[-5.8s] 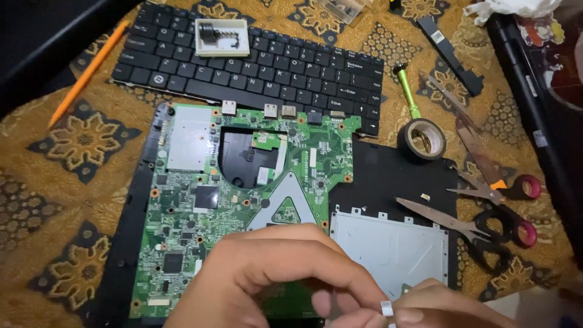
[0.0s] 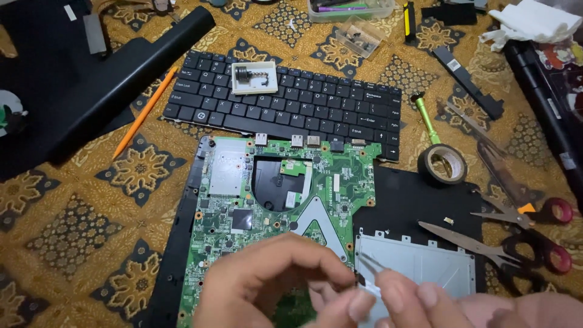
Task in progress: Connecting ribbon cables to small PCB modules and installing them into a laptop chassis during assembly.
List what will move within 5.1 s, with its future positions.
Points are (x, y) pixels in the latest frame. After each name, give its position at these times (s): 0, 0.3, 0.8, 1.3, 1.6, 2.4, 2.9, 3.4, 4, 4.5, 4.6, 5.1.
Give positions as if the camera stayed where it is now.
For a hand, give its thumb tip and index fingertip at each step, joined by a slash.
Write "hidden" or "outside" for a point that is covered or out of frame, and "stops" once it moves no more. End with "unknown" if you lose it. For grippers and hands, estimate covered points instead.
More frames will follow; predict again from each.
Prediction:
white flat ribbon cable with black tips: (372, 290) (361, 277) (346, 259) (331, 241) (327, 239) (311, 232) (324, 244) (319, 233) (319, 235) stops
narrow green circuit board strip: (371, 263) (374, 245) (360, 238) (357, 241) (331, 238) hidden hidden hidden hidden hidden hidden hidden
left hand: (365, 289)/(356, 274) (352, 264)/(345, 263) (322, 240)/(317, 248) (307, 239)/(310, 247) (293, 227)/(299, 230) (314, 237)/(306, 217) (307, 223)/(323, 229) (314, 237)/(319, 228) (309, 229)/(313, 220) (307, 233)/(315, 217) (306, 235)/(315, 217) (315, 243)/(319, 228)
right hand: (378, 321)/(380, 304) (361, 314)/(362, 284) (347, 316)/(336, 276) (362, 291)/(335, 243) (298, 244)/(297, 224) (309, 229)/(319, 237) (322, 231)/(331, 237) (319, 231)/(327, 236) (328, 227)/(334, 230) (329, 227)/(334, 227) (329, 227)/(333, 228) (323, 231)/(328, 230)

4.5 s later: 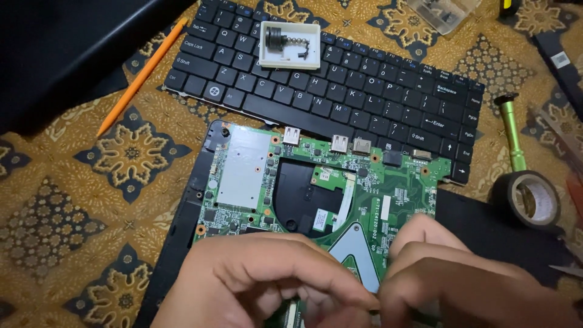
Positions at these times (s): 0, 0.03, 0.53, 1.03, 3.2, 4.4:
white flat ribbon cable with black tips: (374, 315) (375, 316) (373, 311) (369, 321) outside hidden
left hand: (368, 324)/(374, 286) outside/(374, 287) (369, 324)/(370, 289) (363, 301)/(363, 302) outside outside
right hand: (386, 291)/(389, 288) (386, 292)/(389, 289) (378, 298)/(382, 293) (368, 305)/(370, 297) outside outside

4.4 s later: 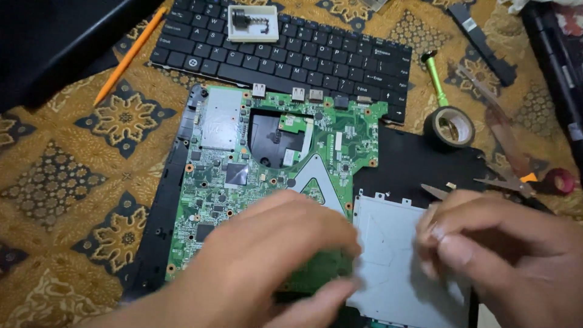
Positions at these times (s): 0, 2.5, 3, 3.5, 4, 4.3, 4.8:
white flat ribbon cable with black tips: hidden hidden hidden hidden (385, 181) (399, 185) (390, 199)
narrow green circuit board strip: hidden hidden hidden hidden (409, 243) (426, 267) (391, 279)
left hand: (356, 282)/(356, 248) (330, 317)/(346, 263) (340, 320)/(357, 267) (332, 319)/(343, 267) (411, 250)/(375, 203) (415, 238)/(412, 198) (389, 260)/(383, 237)

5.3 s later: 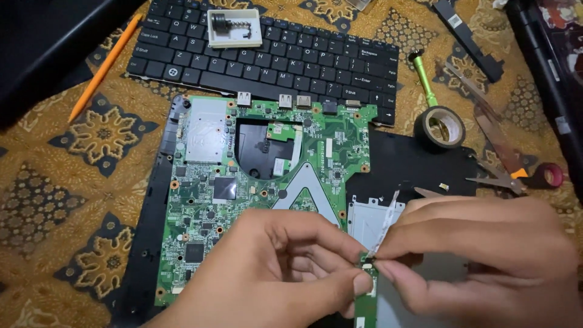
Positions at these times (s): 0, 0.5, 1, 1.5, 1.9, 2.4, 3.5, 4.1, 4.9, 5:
white flat ribbon cable with black tips: (385, 224) (383, 234) (352, 198) (349, 195) (341, 196) (336, 192) (359, 259) (375, 279) (355, 289) (356, 293)
narrow green circuit board strip: (366, 299) (366, 301) (373, 276) (372, 275) (367, 272) (370, 274) (453, 188) stops
left hand: (365, 279)/(372, 263) (366, 277)/(373, 272) (351, 252)/(363, 238) (340, 243)/(351, 231) (334, 236)/(348, 235) (346, 228)/(341, 223) (376, 277)/(372, 287) (318, 323)/(316, 287) outside/(322, 293) outside/(320, 295)
right hand: (376, 268)/(381, 260) (375, 265)/(374, 266) (376, 268)/(374, 223) (374, 264)/(370, 220) (369, 262)/(364, 221) (368, 263)/(364, 220) (427, 247)/(411, 209) (378, 280)/(354, 266) (354, 285)/(355, 284) (353, 287)/(354, 284)

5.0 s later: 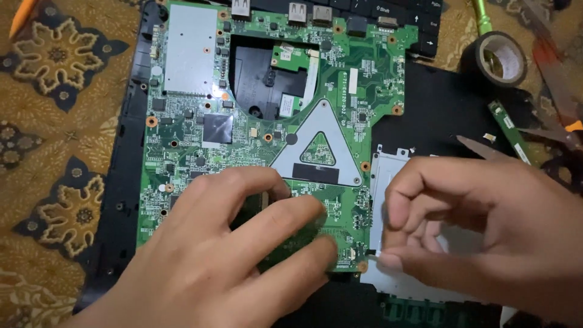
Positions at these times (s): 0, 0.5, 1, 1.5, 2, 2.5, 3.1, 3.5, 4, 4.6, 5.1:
white flat ribbon cable with black tips: (378, 253) (368, 259) (405, 268) (422, 272) (421, 266) (420, 266) (417, 266) (415, 267) (377, 251) outside outside
left hand: (343, 317)/(345, 255) (335, 316)/(346, 256) (336, 308)/(344, 255) (327, 297)/(348, 254) (326, 303)/(349, 255) (325, 305)/(350, 254) (323, 304)/(350, 253) (329, 314)/(350, 255) (331, 287)/(327, 242) outside outside
right hand: (374, 246)/(375, 243) (359, 233)/(362, 224) (350, 227)/(358, 209) (340, 221)/(353, 194) (330, 216)/(349, 180) (334, 217)/(360, 175) (331, 221)/(368, 172) (338, 224)/(381, 172) (367, 249)/(422, 199) outside outside

